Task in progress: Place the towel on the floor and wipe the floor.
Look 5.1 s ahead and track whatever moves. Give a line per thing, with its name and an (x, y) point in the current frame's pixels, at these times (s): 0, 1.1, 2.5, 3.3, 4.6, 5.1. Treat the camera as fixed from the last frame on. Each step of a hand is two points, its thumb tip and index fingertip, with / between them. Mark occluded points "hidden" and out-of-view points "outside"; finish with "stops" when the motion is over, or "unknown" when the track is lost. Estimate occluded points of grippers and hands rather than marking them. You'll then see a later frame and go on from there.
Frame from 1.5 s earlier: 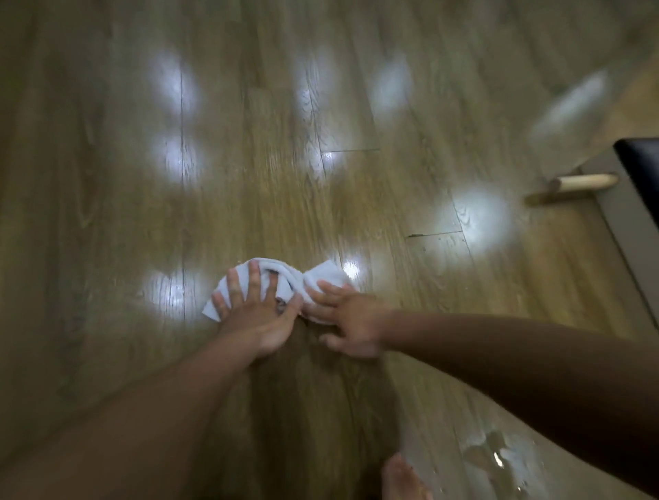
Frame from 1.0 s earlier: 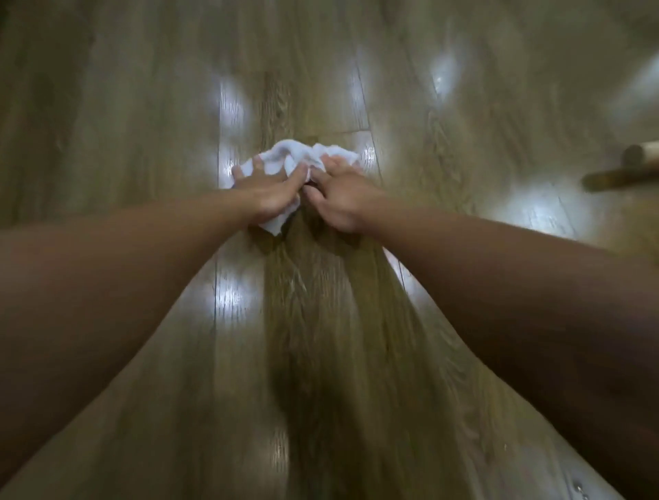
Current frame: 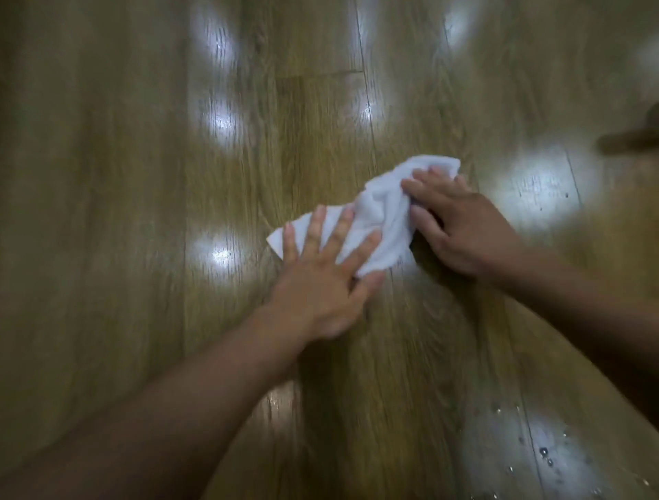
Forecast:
small white towel: (369, 216) (396, 380) outside outside outside outside
left hand: (379, 263)/(377, 217) (386, 438)/(374, 366) outside outside outside outside
right hand: (415, 203)/(405, 172) (430, 446)/(426, 364) outside outside outside outside

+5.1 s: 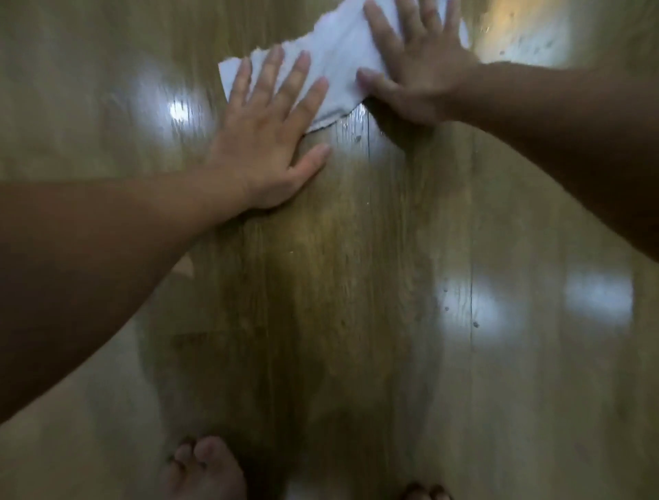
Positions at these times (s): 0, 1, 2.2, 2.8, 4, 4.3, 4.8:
small white towel: (340, 62) (359, 208) (377, 378) (393, 378) (515, 227) (545, 379) (603, 240)
left hand: (327, 147)/(318, 79) (334, 240)/(313, 182) (366, 427)/(350, 374) (383, 413)/(373, 359) (512, 281)/(492, 226) (540, 428)/(532, 366) (592, 268)/(607, 218)
right hand: (355, 72)/(372, 6) (387, 205)/(385, 163) (393, 399)/(391, 345) (404, 400)/(410, 350) (534, 247)/(560, 199) (565, 407)/(588, 366) (604, 266)/(647, 232)

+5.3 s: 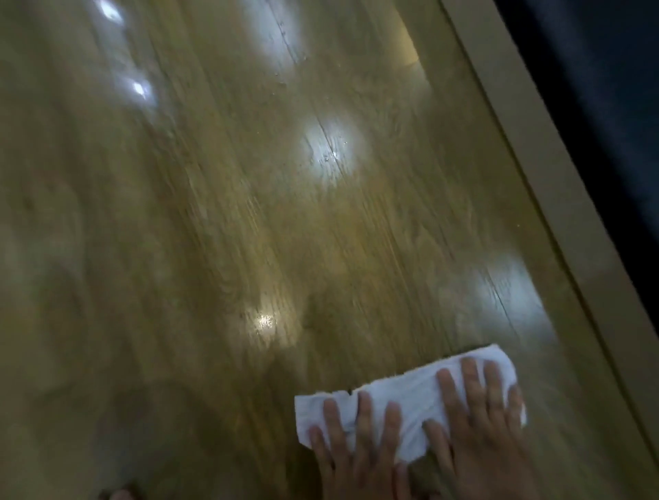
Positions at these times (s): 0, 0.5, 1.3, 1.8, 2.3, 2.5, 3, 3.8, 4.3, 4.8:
small white towel: (412, 409) (365, 235) (325, 143) (319, 113) (318, 110) (339, 157) (297, 61) outside outside outside
left hand: (407, 443)/(391, 404) (377, 280)/(346, 227) (357, 205)/(329, 164) (337, 157)/(328, 135) (333, 146)/(325, 127) (348, 216)/(341, 177) (300, 92)/(290, 59) outside (297, 17)/outside outside
right hand: (430, 415)/(444, 374) (395, 250)/(403, 208) (344, 143)/(345, 94) (333, 131)/(332, 73) (338, 130)/(339, 80) (365, 166)/(368, 119) (313, 69)/(322, 22) outside outside outside

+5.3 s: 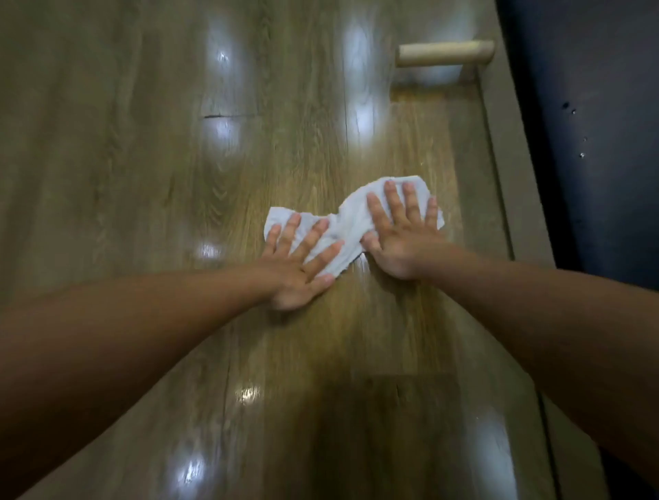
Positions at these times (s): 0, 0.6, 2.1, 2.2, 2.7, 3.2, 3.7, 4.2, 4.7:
small white towel: (353, 224) (351, 209) (387, 193) (358, 173) (389, 209) (409, 216) (432, 387) outside outside
left hand: (332, 277)/(338, 239) (344, 229)/(337, 190) (371, 216)/(382, 183) (335, 193)/(344, 159) (376, 240)/(373, 200) (401, 248)/(394, 205) (433, 466)/(419, 394) outside outside
right hand: (363, 232)/(373, 193) (369, 225)/(389, 187) (394, 221)/(402, 189) (376, 206)/(375, 172) (424, 230)/(427, 197) (448, 224)/(450, 190) (485, 411)/(474, 358) outside outside

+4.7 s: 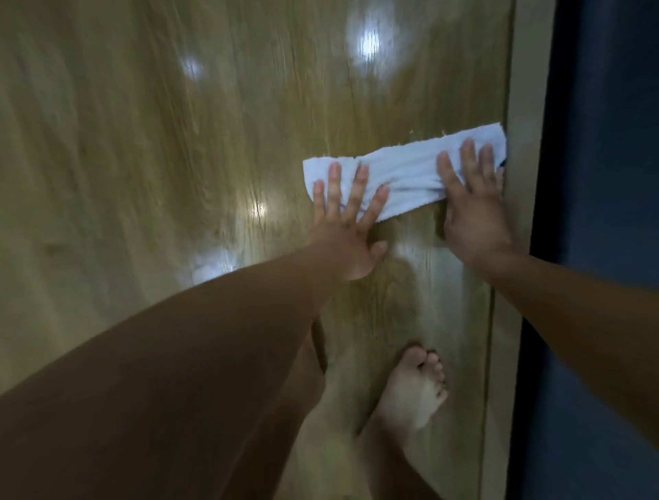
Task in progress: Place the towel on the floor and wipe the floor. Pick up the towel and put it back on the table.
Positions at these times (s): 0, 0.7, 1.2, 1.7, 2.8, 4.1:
small white towel: (406, 173) (340, 285) (94, 304) outside hidden hidden
left hand: (387, 239)/(381, 181) (308, 329)/(312, 293) (88, 348)/(76, 319) outside unknown
right hand: (455, 205)/(447, 154) (370, 303)/(377, 264) (133, 294)/(90, 283) unknown

